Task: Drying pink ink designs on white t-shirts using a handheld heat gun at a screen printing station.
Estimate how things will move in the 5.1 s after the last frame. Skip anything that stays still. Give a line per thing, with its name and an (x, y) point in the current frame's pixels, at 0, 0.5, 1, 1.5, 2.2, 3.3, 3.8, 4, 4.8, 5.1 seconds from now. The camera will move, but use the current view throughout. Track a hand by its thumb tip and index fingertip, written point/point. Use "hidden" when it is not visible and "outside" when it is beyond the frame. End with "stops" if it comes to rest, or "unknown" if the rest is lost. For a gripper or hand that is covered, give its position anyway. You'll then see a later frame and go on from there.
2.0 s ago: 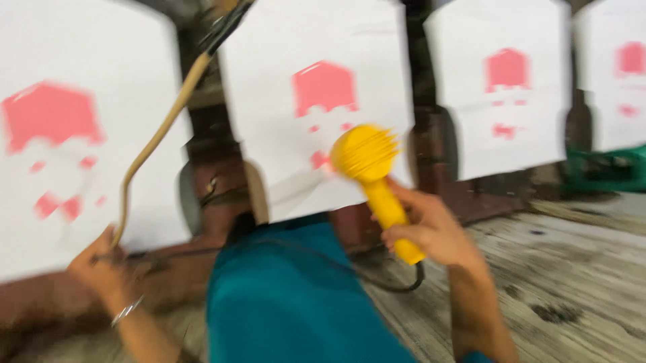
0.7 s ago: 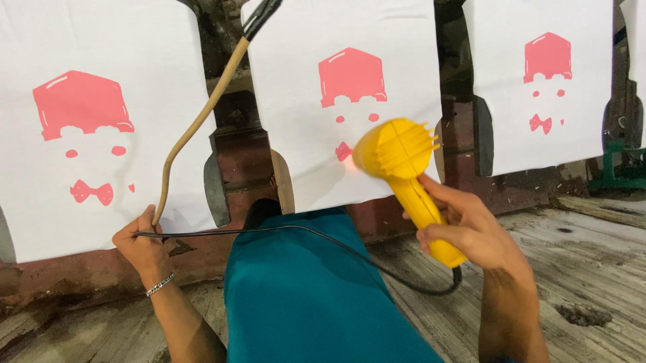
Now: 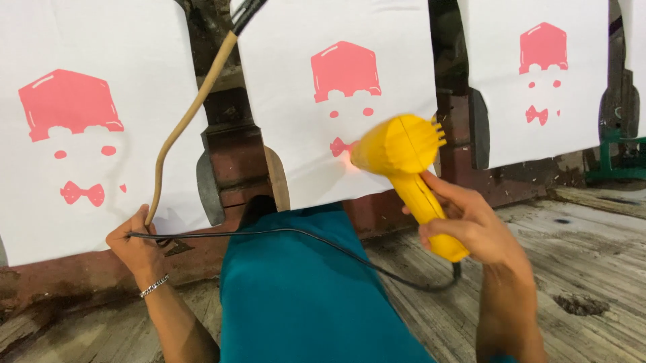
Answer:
yellow heat gun: (405, 171) (425, 166) (435, 145) (398, 139) (377, 113) (421, 111) (387, 93) (362, 81) (374, 51) (373, 30)
tan power cable with black tape: (201, 96) (202, 90) (199, 87) (199, 89) (207, 95) (209, 82) (203, 85) (203, 87) (200, 71) (200, 75)
left hand: (144, 206)/(142, 240) (145, 206)/(148, 240) (143, 206)/(142, 238) (144, 206)/(146, 237) (144, 207)/(150, 238) (145, 205)/(148, 238) (137, 223)/(135, 245) (136, 227)/(134, 246) (139, 220)/(147, 238) (140, 220)/(149, 240)
right hand: (422, 230)/(409, 174) (432, 226)/(426, 167) (438, 213)/(433, 154) (413, 201)/(402, 140) (392, 179)/(380, 115) (429, 177)/(420, 116) (396, 158)/(387, 93) (382, 148)/(370, 87) (400, 109)/(381, 52) (396, 95)/(379, 33)

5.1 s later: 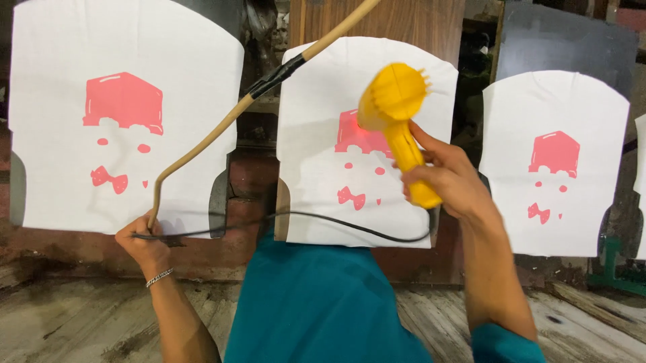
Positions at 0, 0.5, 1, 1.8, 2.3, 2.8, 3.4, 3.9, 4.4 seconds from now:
yellow heat gun: (396, 121) (387, 117) (397, 99) (422, 146) (421, 148) (446, 156) (467, 169) (458, 161) (452, 112)
tan power cable with black tape: (242, 106) (256, 107) (268, 110) (250, 106) (249, 102) (250, 103) (253, 101) (251, 97) (268, 106)
left hand: (150, 218)/(153, 239) (151, 214)/(155, 237) (152, 217)/(156, 238) (152, 217)/(156, 237) (155, 214)/(164, 220) (158, 209)/(163, 224) (170, 212)/(178, 220) (171, 211)/(175, 231) (173, 211)/(179, 228)
right hand: (403, 179)/(402, 123) (400, 171)/(400, 116) (399, 157)/(403, 104) (430, 202)/(424, 146) (430, 206)/(425, 150) (451, 210)/(448, 154) (468, 226)/(467, 167) (464, 215)/(462, 157) (451, 170)/(453, 116)

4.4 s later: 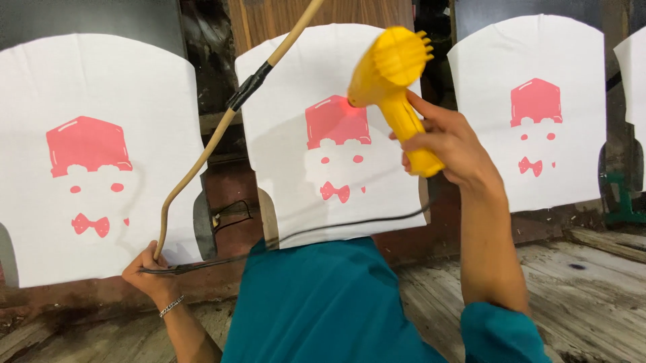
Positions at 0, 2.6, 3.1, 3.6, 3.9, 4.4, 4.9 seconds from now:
yellow heat gun: (394, 89) (370, 97) (354, 96) (376, 97) (359, 147) (335, 165) (302, 222)
tan power cable with black tape: (226, 120) hidden (235, 124) (239, 124) (234, 128) (148, 140) (242, 209)
right hand: (404, 149)/(398, 92) (385, 155)/(378, 99) (372, 151)/(360, 95) (387, 158)/(389, 100) (380, 196)/(366, 146) (349, 226)/(345, 160) (317, 255)/(309, 216)

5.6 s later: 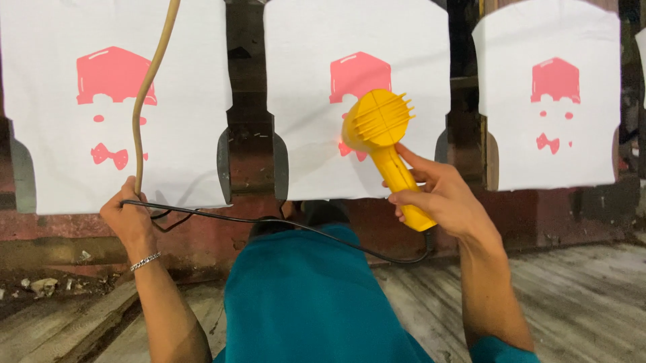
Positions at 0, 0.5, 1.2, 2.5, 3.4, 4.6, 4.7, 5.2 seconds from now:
yellow heat gun: (382, 144) (383, 163) (381, 154) (428, 154) (387, 116) (419, 117) (431, 122) (373, 92)
tan power cable with black tape: (144, 89) (213, 79) (236, 57) (207, 48) (233, 57) (251, 65) (251, 68) (246, 71)
left hand: (131, 178)/(139, 211) (151, 177)/(160, 201) (156, 176)/(166, 199) (147, 174)/(150, 203) (167, 179)/(170, 201) (171, 185)/(171, 212) (168, 191)/(168, 213) (168, 197)/(171, 221)
right hand: (391, 201)/(389, 143) (398, 217)/(398, 163) (392, 210)/(392, 154) (425, 206)/(433, 153) (394, 170)/(398, 116) (430, 165)/(424, 117) (444, 170)/(441, 121) (392, 142)/(383, 93)

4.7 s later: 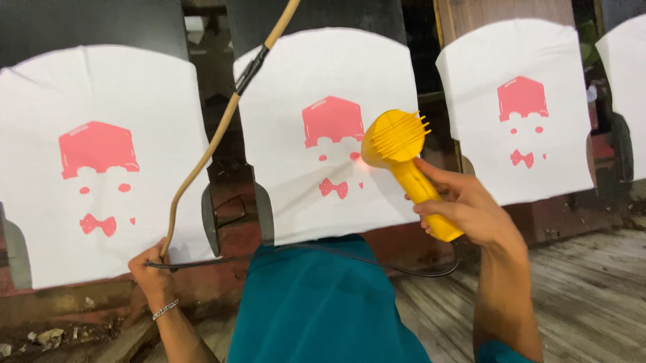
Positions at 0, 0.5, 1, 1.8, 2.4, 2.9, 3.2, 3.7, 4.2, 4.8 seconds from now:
yellow heat gun: (400, 161) (340, 140) (348, 127) (342, 108) (350, 85) (349, 133) (374, 126) (362, 139) (388, 123) (395, 118)
tan power cable with black tape: (228, 115) (224, 118) (226, 121) (222, 124) (215, 118) (216, 121) (217, 120) (207, 122) (197, 124) (203, 118)
right hand: (416, 209)/(410, 158) (363, 188)/(351, 139) (367, 174)/(360, 125) (362, 152)/(353, 107) (363, 132)/(360, 86) (372, 178)/(360, 131) (388, 172)/(380, 127) (380, 182)/(374, 135) (401, 170)/(395, 125) (401, 165)/(401, 118)

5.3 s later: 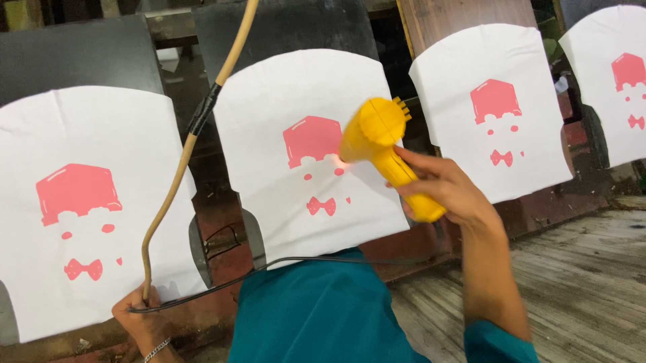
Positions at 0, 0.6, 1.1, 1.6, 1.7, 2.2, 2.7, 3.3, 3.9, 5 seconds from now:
yellow heat gun: (382, 148) (377, 113) (355, 117) (315, 104) (345, 102) (327, 112) (335, 137) (385, 194) (256, 238) (116, 290)
tan power cable with black tape: (187, 151) (194, 147) (180, 151) (167, 154) (183, 151) (193, 149) (201, 143) (214, 137) (171, 167) (21, 173)
left hand: (149, 287)/(145, 311) (146, 288)/(157, 300) unknown
right hand: (398, 191)/(389, 149) (388, 157)/(383, 113) (364, 160)/(361, 118) (337, 146)/(330, 105) (358, 146)/(353, 104) (346, 151)/(335, 110) (356, 178)/(339, 137) (407, 236)/(392, 190) (268, 302)/(266, 253) (116, 355)/(128, 279)

